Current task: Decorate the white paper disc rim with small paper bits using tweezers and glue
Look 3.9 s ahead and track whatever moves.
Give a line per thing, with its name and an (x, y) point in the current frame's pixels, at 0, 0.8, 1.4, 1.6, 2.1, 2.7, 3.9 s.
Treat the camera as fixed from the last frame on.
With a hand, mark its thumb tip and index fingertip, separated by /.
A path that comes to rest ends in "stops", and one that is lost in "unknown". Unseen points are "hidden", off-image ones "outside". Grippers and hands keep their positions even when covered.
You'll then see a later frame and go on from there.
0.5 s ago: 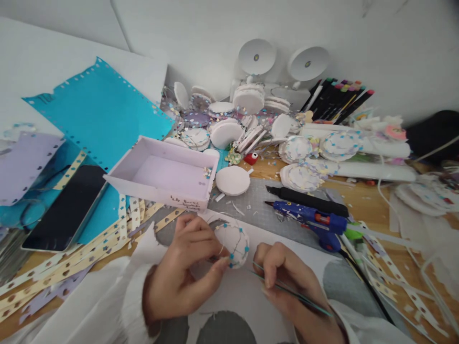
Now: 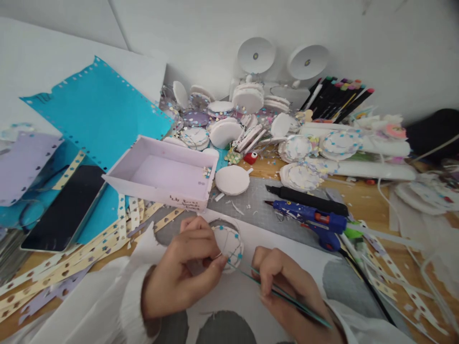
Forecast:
white paper disc with blue dots and wire: (224, 247) (218, 258) (217, 260) (218, 261) (221, 257) (225, 266) (231, 239)
teal tweezers: (288, 299) (275, 270) (275, 279) (279, 281) (291, 272) (285, 284) (308, 275)
left hand: (225, 253)/(212, 279) (218, 256)/(202, 276) (223, 258)/(200, 275) (223, 261)/(200, 278) (219, 251)/(201, 271) (224, 267)/(213, 288) (235, 260)/(245, 255)
right hand: (255, 282)/(268, 300) (263, 276)/(268, 275) (262, 286)/(266, 281) (264, 291)/(270, 286) (289, 274)/(291, 277) (273, 274)/(277, 278) (306, 263)/(309, 269)

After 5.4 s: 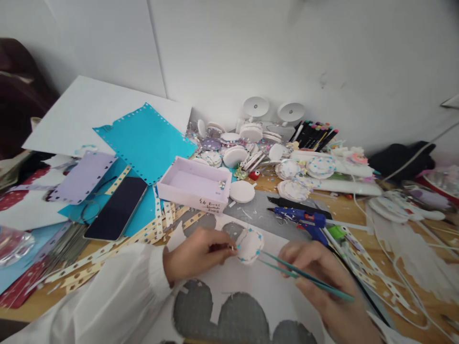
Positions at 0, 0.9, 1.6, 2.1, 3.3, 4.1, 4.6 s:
white paper disc with blue dots and wire: (249, 245) (243, 224) stops
teal tweezers: (305, 275) (340, 304) (250, 258) (274, 268) (268, 264) (273, 260) (268, 246)
left hand: (236, 253)/(235, 259) (223, 218)/(229, 222) (199, 200)/(199, 225) (226, 223)/(230, 231) (234, 238)/(233, 245) stops
right hand: (300, 274)/(298, 274) (325, 299)/(328, 300) (244, 253)/(247, 265) (263, 262)/(283, 286) (265, 265)/(282, 287) (268, 256)/(289, 272) (267, 241)/(281, 249)

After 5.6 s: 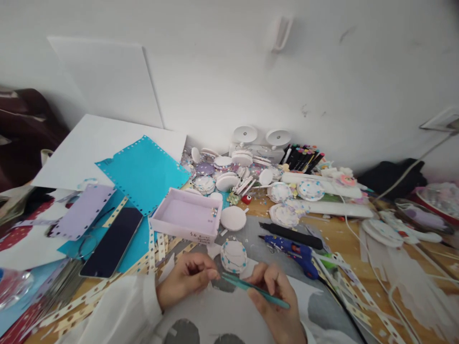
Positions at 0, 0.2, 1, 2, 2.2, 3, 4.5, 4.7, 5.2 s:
teal tweezers: (255, 290) (256, 291) (252, 295) (249, 299) (248, 299) (253, 295) (203, 319) (203, 318) (204, 323)
blue hot glue gun: (293, 250) (293, 250) (293, 250) (293, 250) (293, 250) (293, 250) (292, 252) (289, 244) (280, 267)
left hand: (219, 271)/(215, 280) (217, 270)/(217, 278) (219, 270)/(219, 279) (219, 273)/(217, 282) (220, 273)/(216, 280) (219, 276)/(220, 279) (216, 291)/(200, 315) (216, 293)/(193, 314) (215, 303)/(204, 318)
right hand: (255, 287)/(269, 296) (256, 287)/(270, 298) (249, 293)/(264, 308) (247, 292)/(262, 315) (246, 292)/(262, 318) (249, 289)/(266, 306) (299, 268)/(305, 258) (293, 263)/(294, 260) (271, 274)/(282, 278)

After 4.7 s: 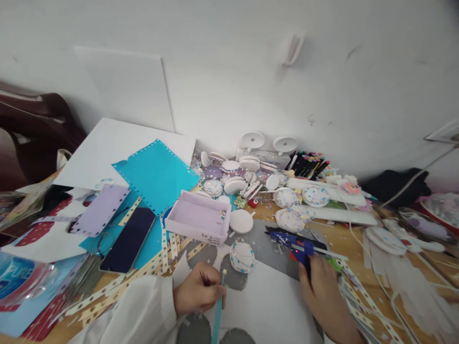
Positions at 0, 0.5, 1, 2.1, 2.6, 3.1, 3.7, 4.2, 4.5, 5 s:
teal tweezers: (218, 312) (217, 317) (219, 323) (220, 323) (219, 323) (220, 320) (243, 342) (288, 328) (289, 314) (278, 303)
blue hot glue gun: (296, 247) (287, 268) (277, 281) (277, 281) (313, 265) (303, 256) stops
tiny pale yellow paper bit: (224, 271) (227, 276) (232, 282) (232, 284) (232, 283) (230, 280) (243, 279) (255, 278) (255, 273) (250, 273)
left hand: (230, 289)/(208, 307) (227, 299)/(218, 312) (224, 305)/(208, 303) (224, 307)/(206, 305) (224, 305)/(209, 312) (227, 301)/(206, 312) (242, 297)/(224, 321) (241, 273)/(239, 283) (236, 267)/(241, 256) (239, 274)/(242, 270)
right hand: (300, 265)/(300, 262) (278, 275)/(289, 279) (272, 286)/(274, 273) (273, 286)/(273, 277) (297, 267)/(309, 268) (324, 292)/(337, 292) (244, 310)/(236, 319) (270, 307)/(280, 331) (273, 295)/(281, 305) (270, 290)/(276, 306)

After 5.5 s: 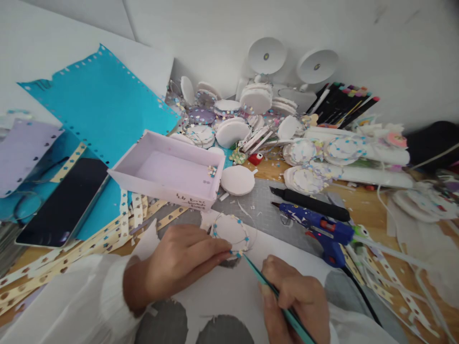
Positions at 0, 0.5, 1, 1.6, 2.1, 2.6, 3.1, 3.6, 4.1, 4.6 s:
white paper disc with blue dots and wire: (231, 236) (229, 235) (229, 238) (227, 295) (223, 317) (224, 319) (234, 285) (224, 226) stops
teal tweezers: (280, 300) (277, 310) (277, 310) (325, 283) (314, 292) (305, 283) (333, 290) (329, 317) (270, 309) (243, 297)
left hand: (225, 254)/(230, 248) (228, 256)/(231, 249) (224, 253)/(230, 247) (221, 246)/(217, 255) (225, 261)/(218, 267) (227, 262)/(218, 265) (222, 247)/(215, 252) (217, 235)/(221, 233) (167, 209)/(181, 246) (162, 208)/(166, 253)
right hand: (264, 282)/(283, 314) (264, 285)/(274, 320) (265, 294)/(280, 341) (297, 281)/(296, 279) (284, 288)/(275, 291) (281, 283)/(274, 290) (308, 286)/(304, 289) (298, 300)/(312, 309) (249, 291)/(251, 313) (230, 290)/(225, 298)

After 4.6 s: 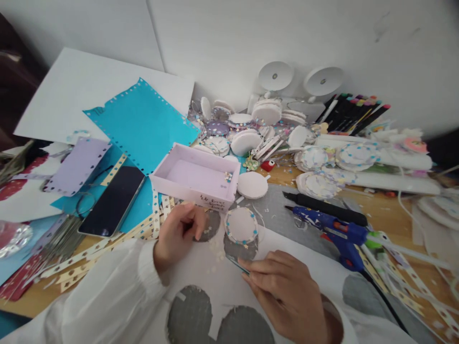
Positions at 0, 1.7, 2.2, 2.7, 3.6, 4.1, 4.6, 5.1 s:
teal tweezers: (262, 283) (363, 319) (260, 284) (260, 283) (256, 283) (285, 272) (291, 265) (290, 268)
left hand: (194, 203)/(196, 240) (223, 222)/(235, 217) (221, 223)/(234, 218) (199, 214)/(216, 217) (201, 216)/(203, 241) (221, 250)/(231, 251) (238, 260)/(242, 258) (233, 255)/(241, 256)
right hand: (250, 277)/(246, 282) (319, 317)/(326, 315) (252, 280)/(251, 293) (251, 281)/(248, 291) (247, 279)/(243, 288) (269, 273)/(286, 277) (281, 270)/(298, 269) (278, 271)/(294, 272)

